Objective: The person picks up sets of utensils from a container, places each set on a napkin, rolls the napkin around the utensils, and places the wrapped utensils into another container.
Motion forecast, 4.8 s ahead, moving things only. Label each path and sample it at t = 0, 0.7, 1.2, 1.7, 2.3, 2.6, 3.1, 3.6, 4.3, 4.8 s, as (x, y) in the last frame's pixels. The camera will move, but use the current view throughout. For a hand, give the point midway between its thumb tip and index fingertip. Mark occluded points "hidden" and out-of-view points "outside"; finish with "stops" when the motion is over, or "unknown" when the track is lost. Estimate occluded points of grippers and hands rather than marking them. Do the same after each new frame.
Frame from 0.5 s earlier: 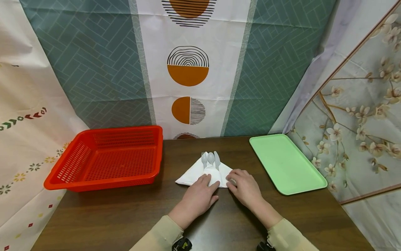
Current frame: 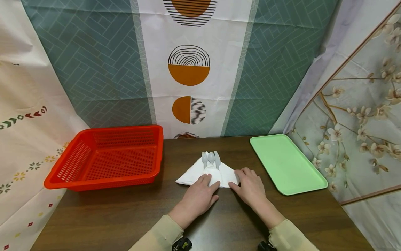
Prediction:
right hand: (231, 179) (233, 181) (233, 184) (233, 184) (231, 186) (231, 185) (230, 183) (227, 182) (222, 181) (219, 181)

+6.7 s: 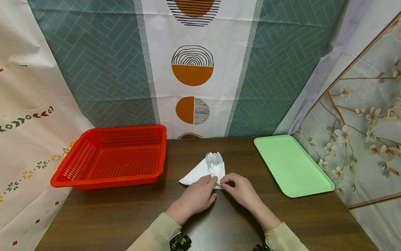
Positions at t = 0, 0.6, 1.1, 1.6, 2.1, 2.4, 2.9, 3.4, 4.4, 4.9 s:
left hand: (215, 187) (214, 187) (212, 187) (211, 188) (210, 188) (210, 188) (208, 188) (206, 186) (191, 179) (190, 182)

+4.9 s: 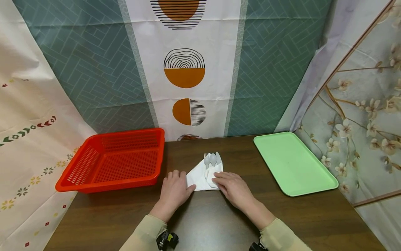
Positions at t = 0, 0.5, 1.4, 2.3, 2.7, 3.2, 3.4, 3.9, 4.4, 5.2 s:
white paper napkin: (206, 175) (206, 175) (206, 175) (212, 174) (213, 173) stops
left hand: (187, 182) (188, 183) (191, 185) (202, 183) (204, 182) (206, 183) (208, 183) (210, 183) (212, 183) (211, 189)
right hand: (213, 183) (214, 185) (214, 185) (214, 185) (213, 188) (214, 195) (214, 194) (214, 194) (215, 196) (219, 199)

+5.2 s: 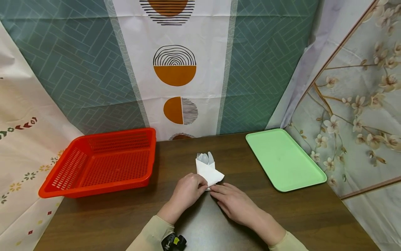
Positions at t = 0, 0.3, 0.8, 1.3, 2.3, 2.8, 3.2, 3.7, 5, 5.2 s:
right hand: (212, 198) (213, 198) (215, 188) (215, 192) stops

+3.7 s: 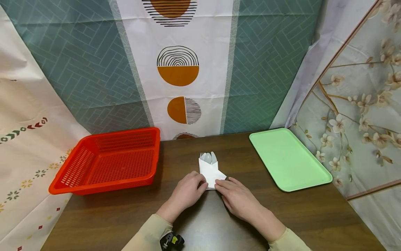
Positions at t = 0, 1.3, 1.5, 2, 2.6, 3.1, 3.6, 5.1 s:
white paper napkin: (211, 173) (210, 172) (210, 172) (212, 172) (212, 172) (214, 172) (215, 171) (209, 154)
set of plastic fork, spoon and knife: (208, 158) (208, 159) (208, 159) (211, 158) (212, 158) (216, 157) (218, 156) (209, 136)
left hand: (204, 186) (202, 183) (202, 184) (203, 184) (204, 182) (206, 180) (208, 179) (207, 163)
right hand: (217, 192) (217, 193) (217, 193) (217, 193) (217, 192) (217, 192) (217, 192) (213, 172)

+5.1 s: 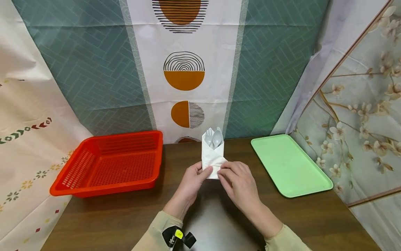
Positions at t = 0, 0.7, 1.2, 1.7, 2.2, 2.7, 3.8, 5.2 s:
white paper napkin: (213, 158) (205, 154) (201, 153) (203, 155) (206, 157) (206, 158) stops
set of plastic fork, spoon and knife: (214, 139) (203, 133) (197, 133) (200, 135) (205, 138) (205, 138) (202, 140) (201, 139)
left hand: (211, 166) (205, 161) (202, 159) (205, 161) stops
right hand: (217, 175) (214, 165) (211, 159) (211, 160) (212, 161) (212, 161) (210, 163) (209, 164)

